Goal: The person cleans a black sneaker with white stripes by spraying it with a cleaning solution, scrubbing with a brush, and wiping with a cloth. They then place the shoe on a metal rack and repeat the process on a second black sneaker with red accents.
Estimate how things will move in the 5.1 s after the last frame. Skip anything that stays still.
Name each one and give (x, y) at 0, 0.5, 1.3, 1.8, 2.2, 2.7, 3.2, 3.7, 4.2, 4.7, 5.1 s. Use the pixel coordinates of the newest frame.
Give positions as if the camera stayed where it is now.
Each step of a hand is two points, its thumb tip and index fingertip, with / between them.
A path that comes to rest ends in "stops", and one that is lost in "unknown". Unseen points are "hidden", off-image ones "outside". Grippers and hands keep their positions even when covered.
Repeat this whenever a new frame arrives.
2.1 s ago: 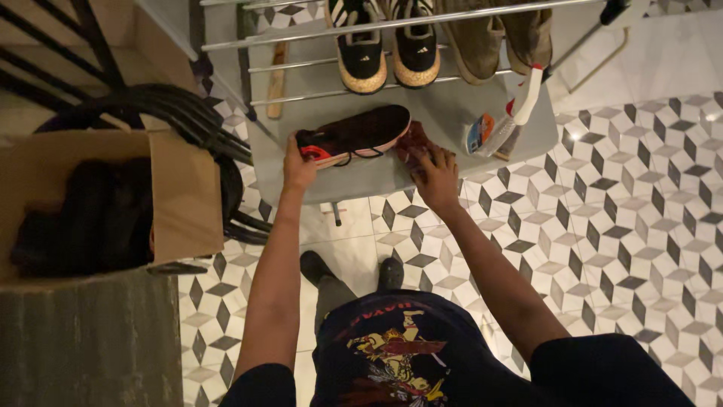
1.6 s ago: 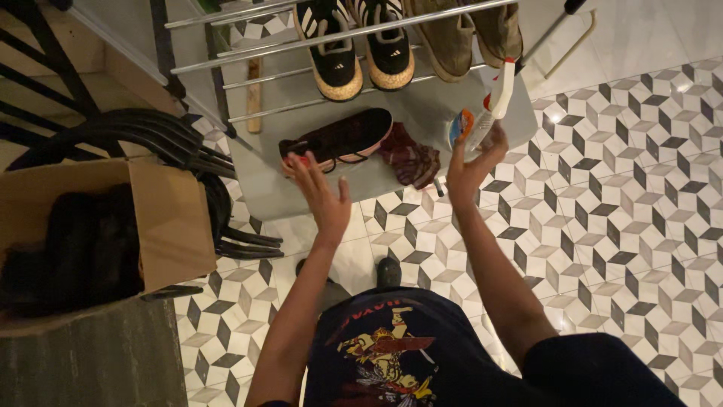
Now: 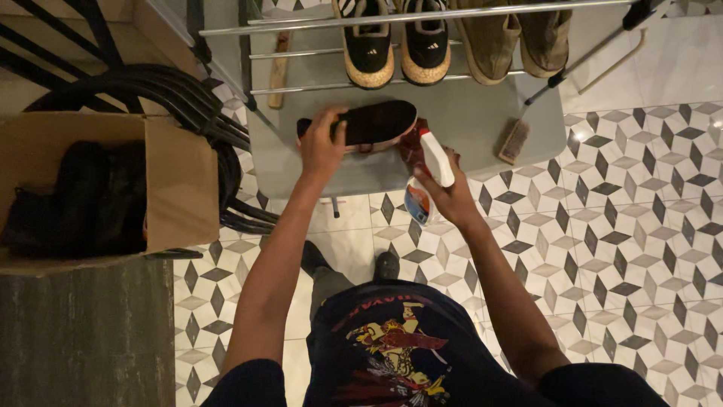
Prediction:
spray bottle with white trigger head: (427, 181) (408, 198) (401, 204) (403, 202) (407, 200) (393, 198) (390, 199) (387, 200) (428, 193) (421, 194) (386, 195)
left hand: (344, 124)/(343, 112) (306, 110)/(310, 105) (340, 144)/(360, 120) (358, 116)/(349, 112) (361, 115)/(354, 109) (346, 159)/(355, 115) (347, 176)/(338, 134) (359, 186)/(337, 151) (382, 181)/(361, 147) (377, 186)/(355, 154) (352, 189)/(327, 157)
right hand: (417, 174)/(426, 153) (395, 188)/(399, 169) (386, 195)/(390, 175) (387, 190)/(392, 171) (395, 179)/(398, 166) (378, 179)/(377, 165) (372, 173)/(373, 161) (368, 180)/(368, 167) (416, 166)/(419, 159) (407, 169)/(409, 157) (364, 169)/(368, 164)

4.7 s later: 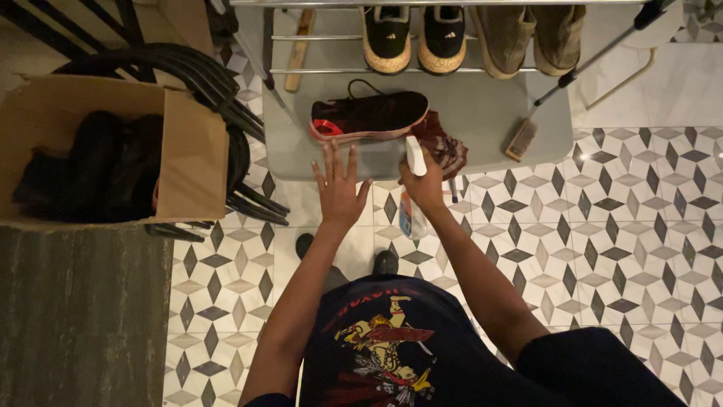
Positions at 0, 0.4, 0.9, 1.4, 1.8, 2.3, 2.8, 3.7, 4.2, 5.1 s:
spray bottle with white trigger head: (413, 190) (379, 188) (354, 181) (355, 181) (360, 190) (354, 183) (372, 193) (370, 197) (411, 195) (377, 187)
left hand: (371, 178)/(352, 144) (347, 180)/(324, 145) (333, 181)/(308, 152) (332, 179)/(308, 149) (335, 182)/(310, 153) (337, 181)/(311, 150) (343, 183)/(318, 152) (344, 186)/(322, 155) (376, 183)/(357, 148) (352, 183)/(331, 150)
right hand: (402, 164)/(404, 153) (359, 161)/(364, 157) (332, 156)/(336, 147) (336, 158)/(338, 145) (337, 166)/(340, 158) (337, 162)/(338, 145) (352, 172)/(356, 163) (350, 178)/(354, 170) (400, 165)/(404, 161) (360, 164)/(363, 152)

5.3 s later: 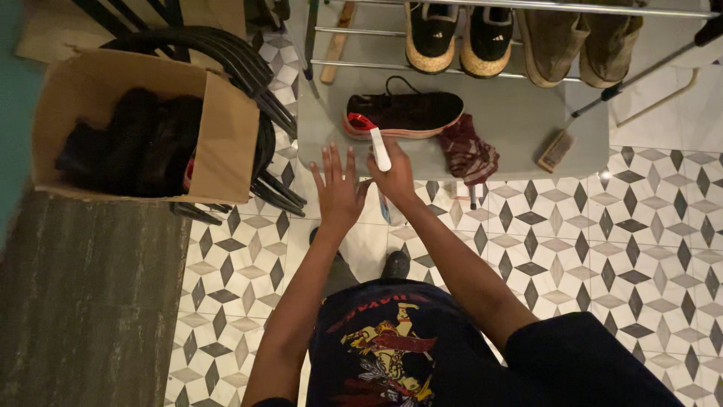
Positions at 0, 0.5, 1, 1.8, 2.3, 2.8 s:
spray bottle with white trigger head: (386, 179) (378, 187) (376, 173) (435, 180) (435, 187) (385, 182)
left hand: (368, 182)/(349, 147) (360, 185)/(340, 152) (361, 176)/(340, 143) (389, 171)/(374, 136) (378, 175)/(376, 171) (353, 182)/(347, 177)
right hand: (371, 156)/(376, 137) (360, 165)/(364, 153) (358, 151)/(361, 130) (426, 153)/(433, 147) (426, 159)/(431, 154) (366, 163)/(370, 149)

